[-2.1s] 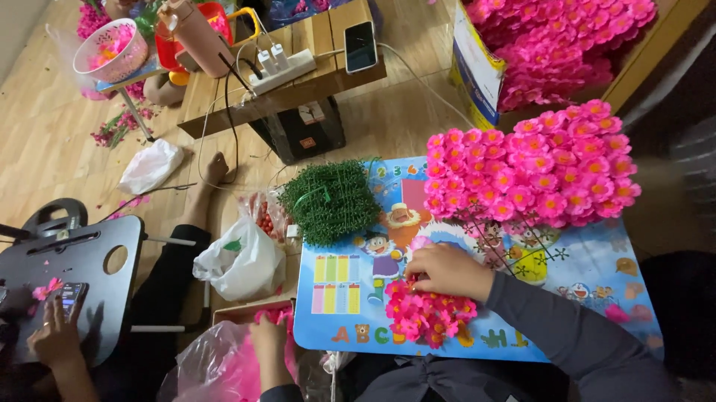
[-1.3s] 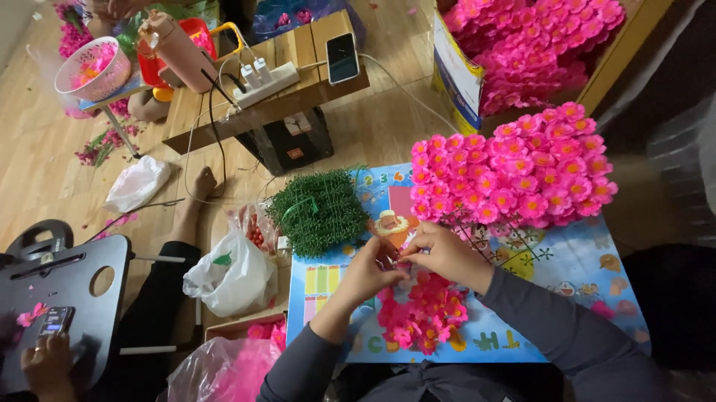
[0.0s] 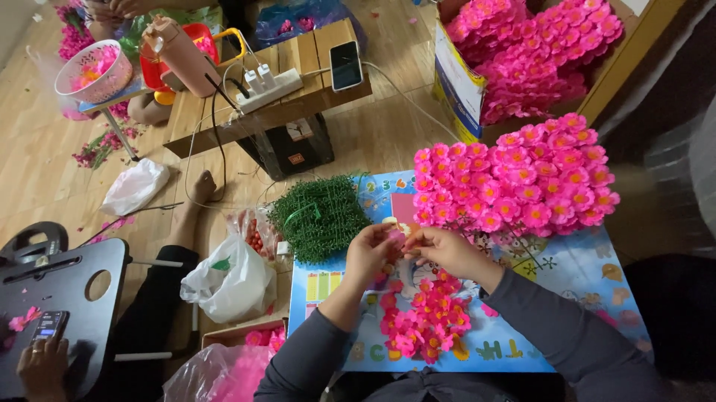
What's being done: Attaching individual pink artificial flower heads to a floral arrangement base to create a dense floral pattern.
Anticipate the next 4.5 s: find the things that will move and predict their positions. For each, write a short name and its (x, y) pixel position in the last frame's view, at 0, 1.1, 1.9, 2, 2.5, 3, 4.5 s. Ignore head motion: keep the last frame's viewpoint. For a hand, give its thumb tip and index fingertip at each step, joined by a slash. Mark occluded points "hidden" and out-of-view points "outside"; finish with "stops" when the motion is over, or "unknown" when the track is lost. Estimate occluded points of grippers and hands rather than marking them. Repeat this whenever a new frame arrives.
green plastic stem grid: (511, 250) (511, 250) (511, 250) (511, 250) (511, 250) (511, 250) (502, 232)
small pink flower piece: (398, 240) (404, 246) (404, 248) (404, 248) (406, 247) (417, 247) hidden
left hand: (394, 238)/(390, 227) (402, 250)/(407, 243) (400, 249)/(407, 245) (402, 248)/(407, 243) (403, 248)/(409, 245) (414, 256)/(415, 251) (462, 244)/(465, 241)
right hand: (414, 251)/(407, 242) (416, 258)/(410, 256) (418, 256)/(411, 255) (419, 257)/(411, 256) (417, 255)/(411, 252) (422, 254)/(416, 240) (504, 193)/(512, 178)

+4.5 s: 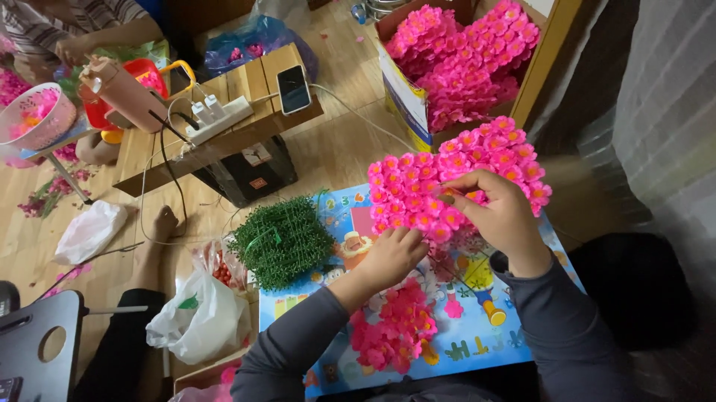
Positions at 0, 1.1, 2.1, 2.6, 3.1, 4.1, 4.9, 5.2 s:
green plastic stem grid: (445, 237) (405, 206) (395, 203) stops
small pink flower piece: hidden hidden (363, 262) (364, 265) (366, 257) (369, 259) (429, 247) (398, 262)
left hand: (419, 252)/(420, 248) (421, 262)/(426, 251) (353, 253)/(352, 249) (357, 258)/(358, 254) (359, 262)/(362, 258) (372, 271)/(368, 256) (220, 373)/(217, 373) (226, 372)/(224, 371)
right hand: (441, 200)/(446, 185) (433, 206)/(428, 194) (371, 269)/(364, 258) (381, 265)/(372, 262) (379, 266)/(372, 262) (376, 266)/(376, 244) (436, 279)/(426, 253) (412, 266)/(394, 258)

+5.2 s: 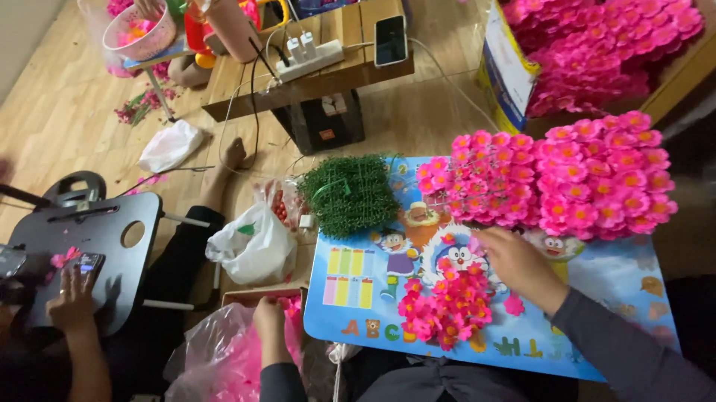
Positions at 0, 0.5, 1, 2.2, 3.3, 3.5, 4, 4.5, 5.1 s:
small pink flower piece: (475, 242) (473, 255) (463, 238) (461, 241) (467, 244) (468, 242) (470, 236) (466, 235) (464, 234)
left hand: (276, 298)/(274, 297) (291, 253)/(291, 247) (455, 242)/(449, 233) (454, 243)/(457, 246) (465, 249)/(463, 242) (461, 247)/(463, 241) (459, 241)/(463, 238) (458, 244)/(462, 245) (459, 244)/(457, 246)
right hand: (491, 250)/(472, 238) (480, 259)/(473, 240) (473, 247)/(473, 238) (475, 245)/(466, 237) (465, 253)/(465, 238) (466, 253)/(464, 236) (475, 248)/(469, 232) (481, 239)/(472, 229) (479, 245)/(468, 234)

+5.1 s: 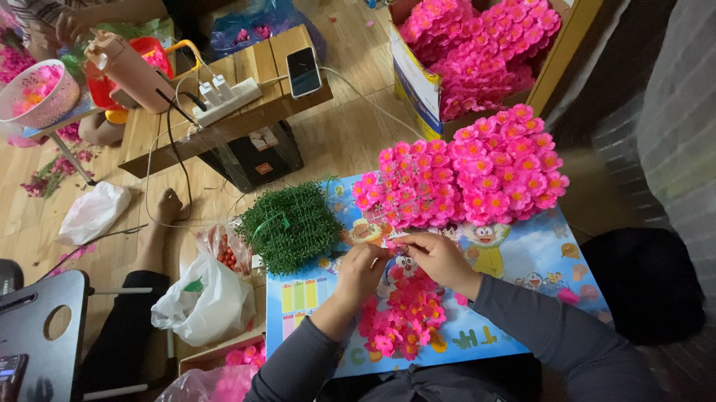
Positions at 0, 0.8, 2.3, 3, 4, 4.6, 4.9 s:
small pink flower piece: (392, 243) (393, 251) (423, 274) (386, 274) (386, 272) (388, 259) (395, 249)
bunch of pink fabric petals: hidden hidden hidden hidden hidden (357, 267) (374, 258)
left hand: (390, 253)/(388, 256) (392, 256)/(382, 252) (389, 346)/(357, 292) outside outside (361, 273)/(367, 255) (376, 272)/(379, 239)
right hand: (407, 251)/(394, 243) (399, 263)/(395, 253) (424, 283)/(422, 273) (394, 278)/(383, 269) (395, 275)/(387, 266) (395, 267)/(388, 256) (399, 258)/(394, 245)

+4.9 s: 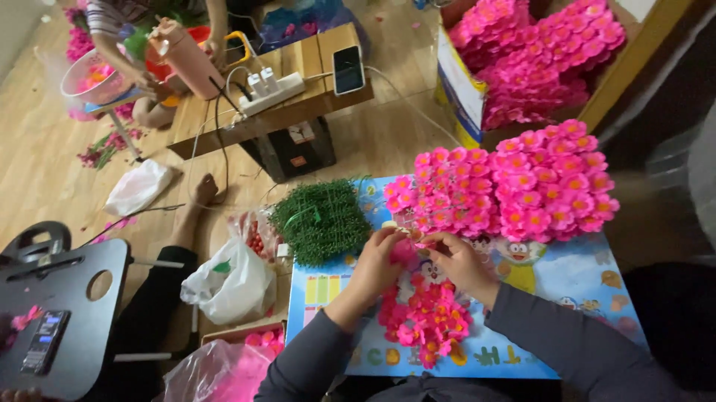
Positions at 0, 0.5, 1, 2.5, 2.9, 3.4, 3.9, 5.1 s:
small pink flower piece: (422, 246) (422, 242) (417, 243) (409, 262) (409, 260) (416, 263) stops
bunch of pink fabric petals: (402, 251) (406, 248) (405, 250) (418, 244) stops
left hand: (401, 266)/(407, 234) (416, 262)/(417, 257) (400, 249)/(402, 242) (400, 252)/(402, 247) (405, 257)/(413, 247) (407, 266)/(417, 251) (412, 270)/(417, 254) (248, 297)/(241, 293)
right hand: (426, 255)/(421, 242) (431, 247)/(426, 239) (427, 250)/(424, 240) (425, 272)/(412, 267) (427, 268)/(415, 265) (423, 265)/(419, 259) (418, 262)/(422, 248) (414, 268)/(409, 255)

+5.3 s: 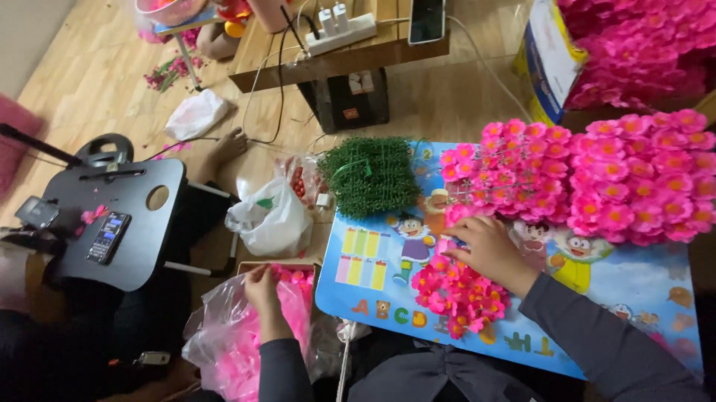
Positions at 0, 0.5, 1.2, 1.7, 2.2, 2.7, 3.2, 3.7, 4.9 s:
small pink flower piece: (445, 242) (450, 239) (464, 229) (467, 228) (469, 235) (464, 239) (503, 202) (480, 217) (469, 231)
left hand: (269, 266)/(263, 265) (307, 252)/(303, 243) (440, 247)/(439, 240) (459, 242)/(459, 240) (465, 244)/(472, 250) (462, 240)/(459, 240) (453, 215)/(452, 210) (466, 230)/(457, 223) (459, 233)/(469, 226)
right hand: (444, 254)/(446, 235) (455, 249)/(451, 240) (470, 233)/(464, 226) (475, 229)/(470, 223) (474, 235)/(466, 228) (470, 242)/(460, 234) (504, 211)/(504, 196) (491, 221)/(485, 208) (483, 243)/(475, 239)

